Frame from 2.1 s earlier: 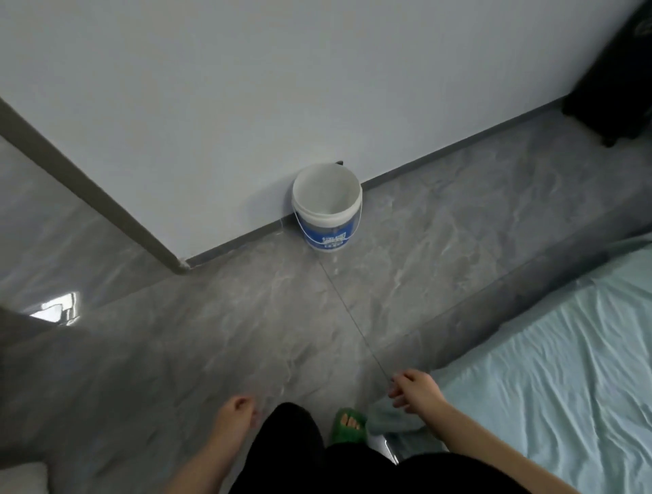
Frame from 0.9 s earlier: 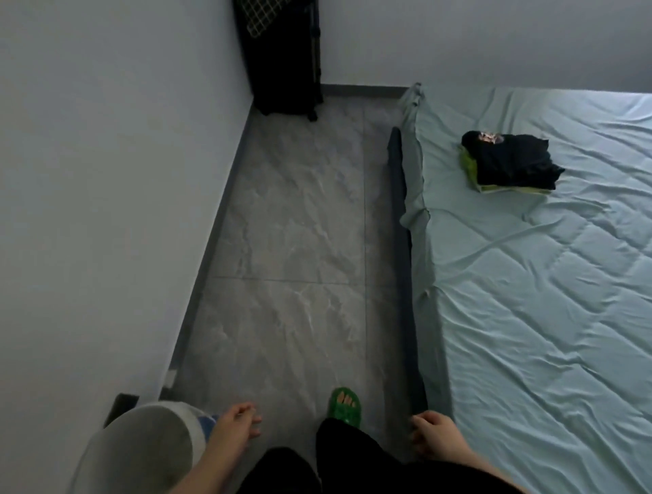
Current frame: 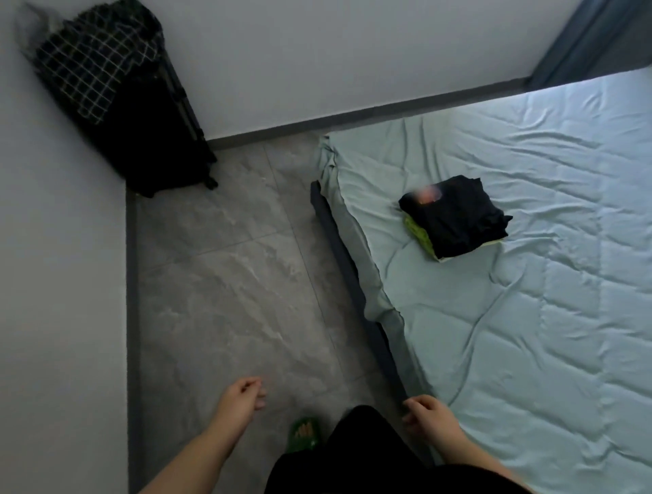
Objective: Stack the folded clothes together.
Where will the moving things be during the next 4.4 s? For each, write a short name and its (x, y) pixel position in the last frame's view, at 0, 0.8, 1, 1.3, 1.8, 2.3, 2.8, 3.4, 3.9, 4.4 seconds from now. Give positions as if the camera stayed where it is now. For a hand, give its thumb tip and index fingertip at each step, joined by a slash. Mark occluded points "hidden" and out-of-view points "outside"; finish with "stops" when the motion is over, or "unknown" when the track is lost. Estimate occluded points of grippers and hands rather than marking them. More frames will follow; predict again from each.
folded clothes stack with black graphic T-shirt on top: (454, 217) (454, 217) (454, 217) (454, 217) (454, 217) (454, 217) (454, 216) (447, 209) (464, 173) (446, 248)
left hand: (255, 387)/(261, 388) (320, 210)/(321, 217) (341, 186)/(344, 192) (373, 185)/(376, 188) (461, 205)/(471, 197) (424, 197)/(430, 184) (442, 198)/(430, 206) (445, 189)/(436, 193) (482, 147)/(471, 154) (495, 231)/(489, 210)
right hand: (408, 409)/(405, 416) (418, 219)/(412, 224) (422, 204)/(415, 207) (429, 218)/(422, 217) (465, 212)/(478, 209) (461, 245)/(473, 246) (472, 226)/(462, 240) (457, 217)/(453, 227) (480, 183)/(484, 197) (448, 277)/(445, 300)

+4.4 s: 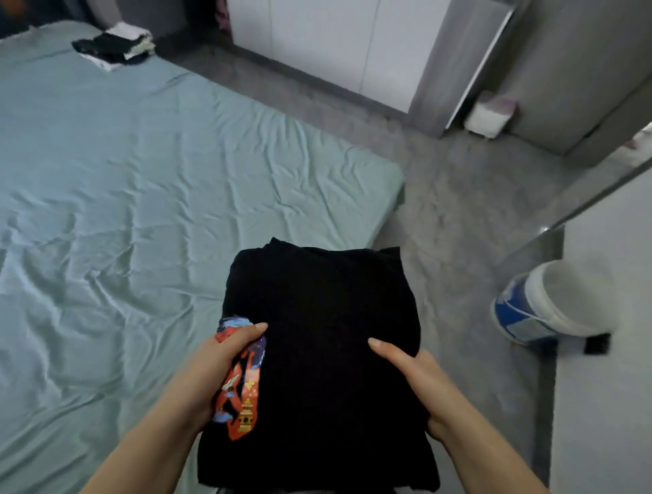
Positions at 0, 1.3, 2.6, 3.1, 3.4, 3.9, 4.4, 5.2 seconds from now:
folded clothes stack with black graphic T-shirt on top: (320, 367) (542, 127) (518, 19) outside outside outside outside outside
left hand: (270, 328)/(236, 349) (529, 92)/(510, 113) (504, 7)/(495, 26) outside outside outside/(368, 1) outside outside
right hand: (368, 344)/(369, 336) (581, 117)/(569, 133) (537, 8)/(528, 19) outside outside outside outside outside

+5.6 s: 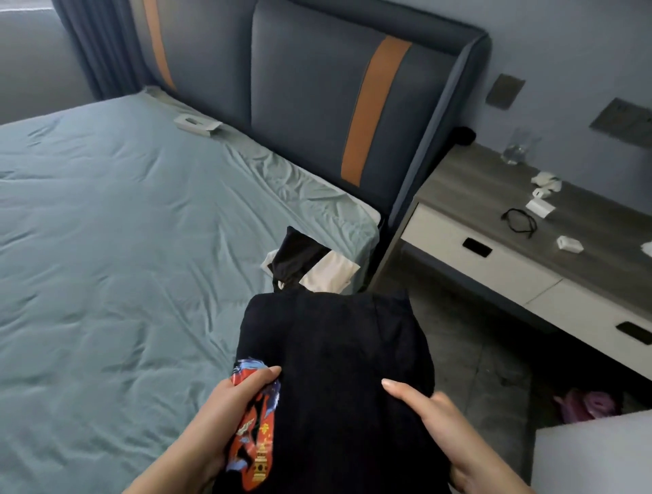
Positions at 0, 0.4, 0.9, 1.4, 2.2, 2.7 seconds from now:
folded clothes stack with black graphic T-shirt on top: (334, 392) (307, 294) (286, 272) (244, 293) (234, 315) (231, 307)
left hand: (281, 372)/(275, 399) (268, 299)/(266, 312) (260, 302)/(262, 312) (213, 303)/(215, 314) (219, 336)/(220, 344) (216, 309)/(189, 307)
right hand: (383, 385)/(374, 388) (343, 293)/(340, 290) (311, 266)/(306, 257) (259, 276)/(258, 279) (261, 300)/(268, 303) (232, 301)/(220, 287)

